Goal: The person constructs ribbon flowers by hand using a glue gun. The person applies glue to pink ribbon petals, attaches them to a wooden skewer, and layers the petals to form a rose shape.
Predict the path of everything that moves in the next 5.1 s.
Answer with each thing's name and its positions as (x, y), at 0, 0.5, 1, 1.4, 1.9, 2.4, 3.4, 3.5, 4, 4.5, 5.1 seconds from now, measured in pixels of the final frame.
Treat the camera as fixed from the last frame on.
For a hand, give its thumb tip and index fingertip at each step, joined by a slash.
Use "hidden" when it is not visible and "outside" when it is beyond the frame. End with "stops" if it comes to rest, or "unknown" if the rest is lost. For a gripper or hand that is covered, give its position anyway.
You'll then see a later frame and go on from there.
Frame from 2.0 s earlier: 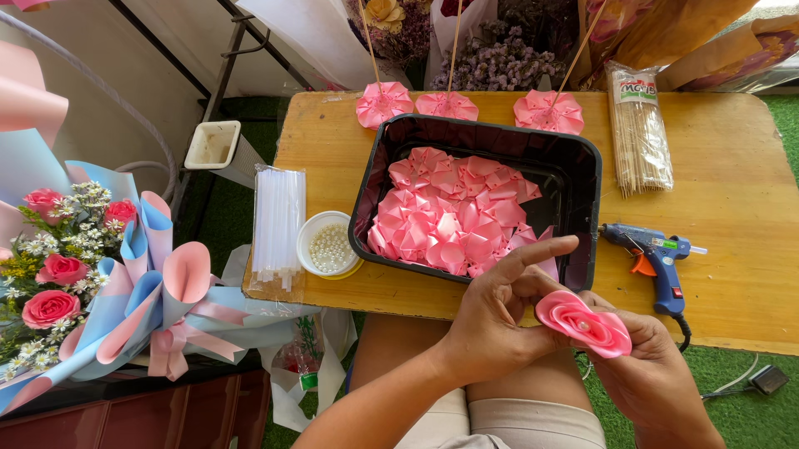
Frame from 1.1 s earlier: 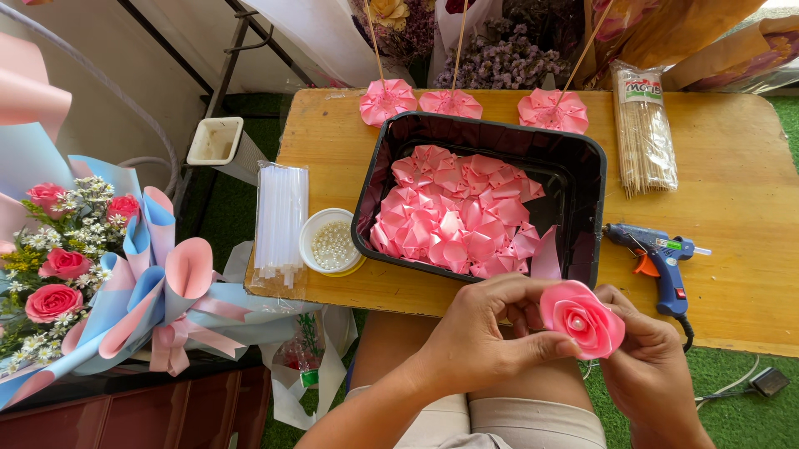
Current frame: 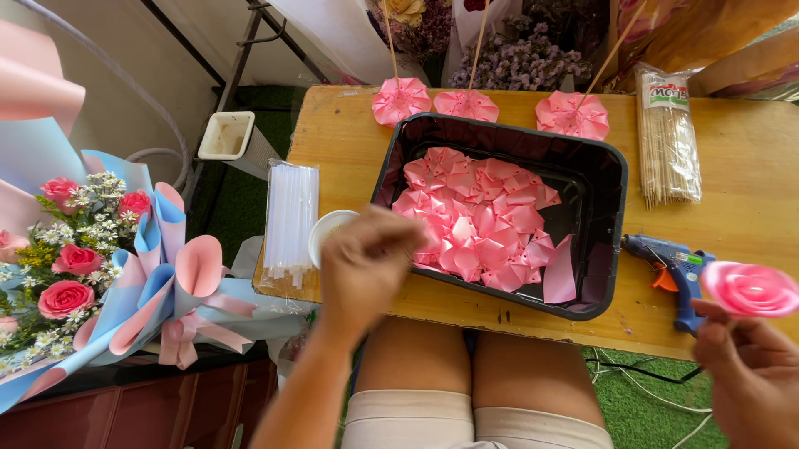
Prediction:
pink ribbon rose on a wooden skewer: (749, 289) (693, 260) (785, 254) (691, 237) (655, 253) (699, 230) (701, 275) (690, 294) (652, 296) (647, 294) (641, 289)
blue hot glue gun: (677, 264) (663, 258) (729, 248) (628, 226) (603, 232) (645, 206) (696, 224) stops
pink ribbon petal: hidden hidden (471, 154) (494, 209) (499, 223) (506, 243) (550, 251) (578, 253) (601, 253) (597, 264) hidden
left hand: (429, 244)/(430, 240) (430, 182)/(464, 167) (472, 169)/(470, 149) (487, 224)/(504, 198) (491, 245)/(510, 215) (489, 265)/(525, 241) (543, 274)/(567, 241) (565, 277)/(594, 238) (593, 280)/(630, 230) (602, 301)/(646, 248) (618, 315)/(640, 224)
right hand: (709, 333)/(702, 312) (654, 307)/(694, 303) (708, 309)/(719, 286) (611, 287)/(663, 278) (608, 290)/(651, 266) (635, 265)/(668, 255) (681, 311)/(684, 282) (674, 320)/(677, 288) (634, 323)/(633, 310) (641, 333)/(639, 326) (632, 319)/(601, 288)

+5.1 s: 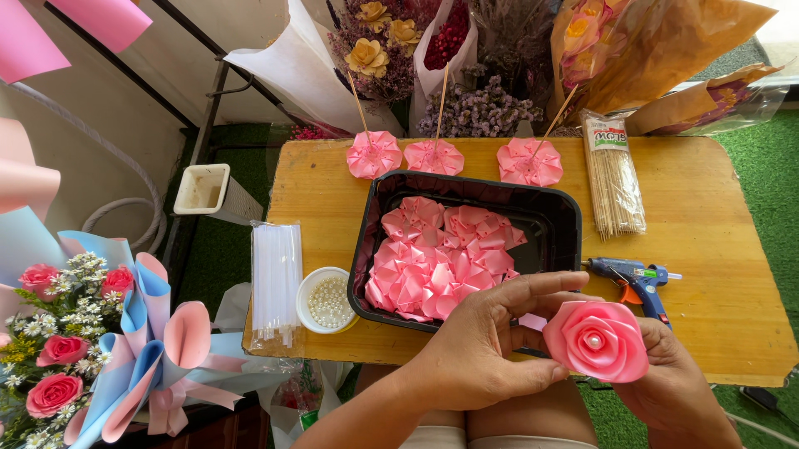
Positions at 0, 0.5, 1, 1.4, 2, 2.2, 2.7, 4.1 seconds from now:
pink ribbon rose on a wooden skewer: (597, 339) (593, 341) (590, 342) (574, 339) (486, 265) (495, 276) (498, 298) (519, 259)
left hand: (577, 378)/(588, 289) (574, 389)/(586, 288) (584, 367)/(569, 277) (569, 352)/(566, 303) (476, 265)/(477, 266) (481, 258)/(494, 274) (485, 284)/(499, 286) (291, 393)/(298, 391)
right hand: (594, 359)/(566, 329) (596, 361)/(569, 333) (596, 362)/(579, 340) (574, 363)/(555, 344) (575, 286)/(551, 263) (525, 297)/(529, 251) (512, 316)/(504, 282) unknown

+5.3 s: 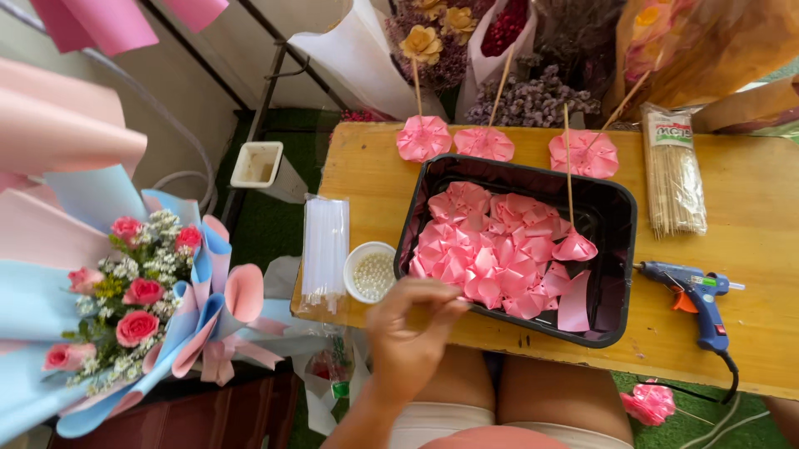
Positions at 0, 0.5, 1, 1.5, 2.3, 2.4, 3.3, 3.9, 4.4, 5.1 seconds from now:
blue hot glue gun: (695, 286) (695, 286) (695, 286) (695, 286) (695, 286) (695, 286) (695, 286) (690, 290) (692, 299) (666, 293)
pink ribbon petal: hidden hidden hidden hidden hidden hidden hidden (522, 206) (529, 249) (542, 263)
left hand: (465, 309)/(454, 303) (532, 331)/(492, 315) (517, 325)/(472, 297) (517, 336)/(507, 312) (447, 322)/(442, 300) (447, 318)/(446, 299) (440, 268)/(422, 290) (515, 211)/(521, 193) (512, 276)/(523, 252) (524, 290)/(537, 267)
right hand: (699, 376)/(696, 357) (540, 347)/(540, 342) (545, 348)/(535, 335) (532, 352)/(535, 355) (585, 217)/(604, 197) (594, 229)/(605, 214) (742, 291)/(723, 289) (691, 334)/(714, 325) (636, 323)/(678, 318) (645, 324)/(680, 286)

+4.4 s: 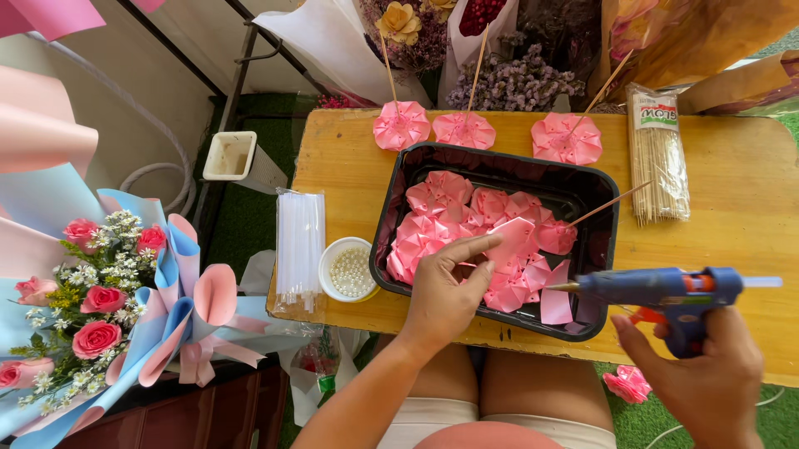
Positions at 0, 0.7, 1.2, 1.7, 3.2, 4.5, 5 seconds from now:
pink ribbon rose on a wooden skewer: (557, 236) (557, 236) (557, 236) (557, 236) (560, 234) (543, 291) (538, 291)
blue hot glue gun: (674, 296) (647, 289) (657, 277) (719, 271) (704, 283) stops
pink ribbon petal: (509, 242) (523, 257) (521, 272) (535, 287) (664, 146) hidden hidden
left hand: (492, 271)/(504, 246) (504, 286)/(517, 261) (503, 300)/(522, 274) (514, 303)/(528, 287) (506, 288)/(519, 302) (543, 311)/(546, 261) (543, 308)/(549, 268)
right hand: (619, 316)/(661, 310) (628, 316)/(663, 276) (638, 306)/(672, 290) (685, 311)/(732, 317) (640, 166)/(649, 165) (577, 315)/(572, 314) (562, 316)/(559, 308)

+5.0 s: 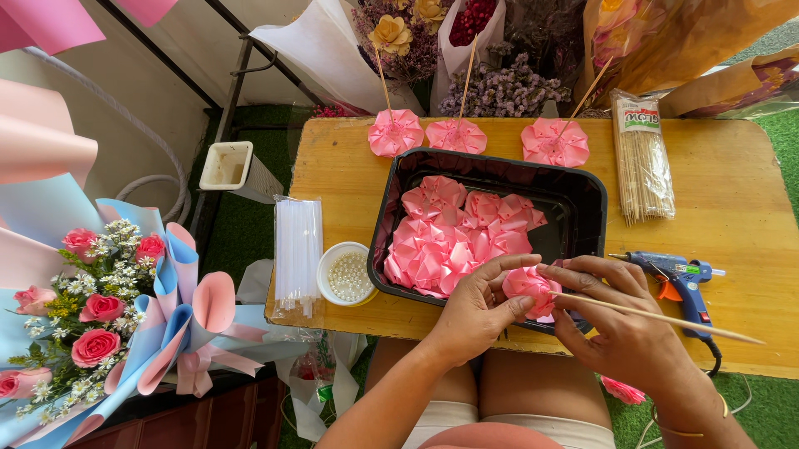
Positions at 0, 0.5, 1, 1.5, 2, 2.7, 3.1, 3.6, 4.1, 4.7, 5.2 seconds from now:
pink ribbon rose on a wooden skewer: (531, 291) (524, 290) (528, 285) (525, 284) (516, 280) (494, 254) (548, 282) (520, 276) (443, 249) (432, 250) (427, 252)
pink ribbon petal: hidden hidden hidden hidden hidden hidden hidden hidden hidden (531, 228) (531, 245)
left hand: (536, 308)/(541, 268) (532, 302)/(538, 271) (524, 297)/(526, 266) (524, 298)/(521, 255) (518, 293)/(514, 257) (467, 255)/(506, 250) (523, 280)/(543, 268) (519, 280)/(505, 268) (440, 258)/(437, 241) (444, 268)/(432, 236) (445, 268)/(432, 243)
right hand: (554, 314)/(552, 307) (549, 309)/(543, 302) (548, 312)/(546, 301) (529, 304)/(531, 279) (524, 312)/(527, 253) (634, 287)/(644, 265) (625, 289)/(603, 267) (530, 284)/(518, 263) (520, 255)/(521, 243) (550, 245)/(550, 241) (496, 276)/(502, 270)

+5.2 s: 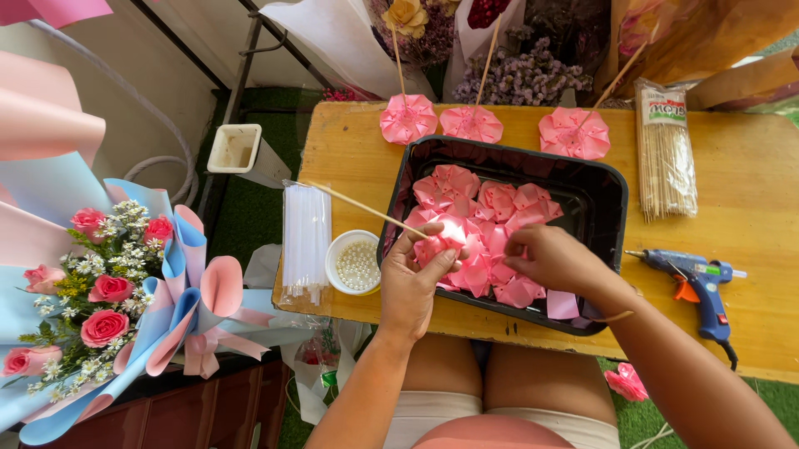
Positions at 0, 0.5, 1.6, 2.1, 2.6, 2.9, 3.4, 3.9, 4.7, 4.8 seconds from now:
pink ribbon rose on a wooden skewer: (439, 243) (453, 245) (479, 234) (483, 238) (484, 239) (489, 240) (497, 245) (522, 255) (534, 266) (534, 268)
blue hot glue gun: (694, 272) (694, 272) (732, 254) (640, 266) (634, 263) (647, 255) (709, 254) (688, 269) (698, 277) (698, 277)
pink ribbon petal: (545, 239) (543, 258) (521, 248) (529, 251) (530, 252) (529, 258) (537, 269) (564, 282) (610, 297) (606, 295)
left hand: (457, 260)/(445, 233) (469, 262)/(455, 235) (512, 248)/(480, 221) (517, 251)/(486, 222) (519, 254)/(489, 225) (520, 258)/(493, 230) (525, 271)/(500, 235) (542, 281)/(518, 238) (553, 284)/(537, 264) (549, 284)/(537, 264)
right hand: (507, 269)/(514, 264) (560, 273)/(559, 259) (716, 297)/(736, 291) (619, 306)/(652, 300) (622, 302)/(656, 309) (634, 293)/(665, 304) (676, 295)/(722, 292) (663, 296)/(699, 287) (588, 320)/(606, 310) (602, 318)/(616, 316)

